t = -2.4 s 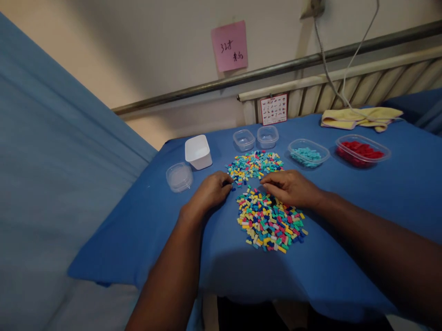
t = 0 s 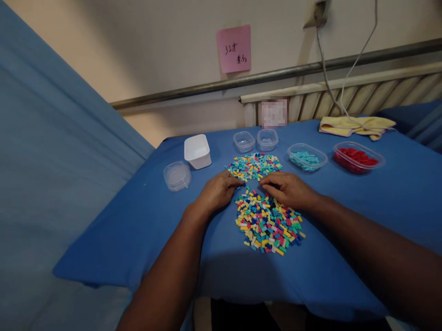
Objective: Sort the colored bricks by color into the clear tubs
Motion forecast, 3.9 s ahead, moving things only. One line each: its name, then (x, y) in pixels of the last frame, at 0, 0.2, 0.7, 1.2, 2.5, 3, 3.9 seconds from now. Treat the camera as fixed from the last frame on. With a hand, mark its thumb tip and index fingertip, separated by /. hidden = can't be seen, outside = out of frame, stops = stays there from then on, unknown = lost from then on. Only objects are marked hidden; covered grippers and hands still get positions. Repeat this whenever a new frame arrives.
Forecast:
left hand: (236, 186)/(244, 185) (233, 188)/(240, 186) (229, 188)/(233, 187) (228, 189)/(234, 187) (249, 175)/(252, 166) (257, 191)/(251, 175) (255, 200)/(259, 183)
right hand: (264, 188)/(258, 189) (264, 187)/(260, 189) (264, 188)/(259, 189) (264, 188)/(259, 189) (282, 159)/(282, 156) (289, 160)/(282, 155) (264, 206)/(258, 182)

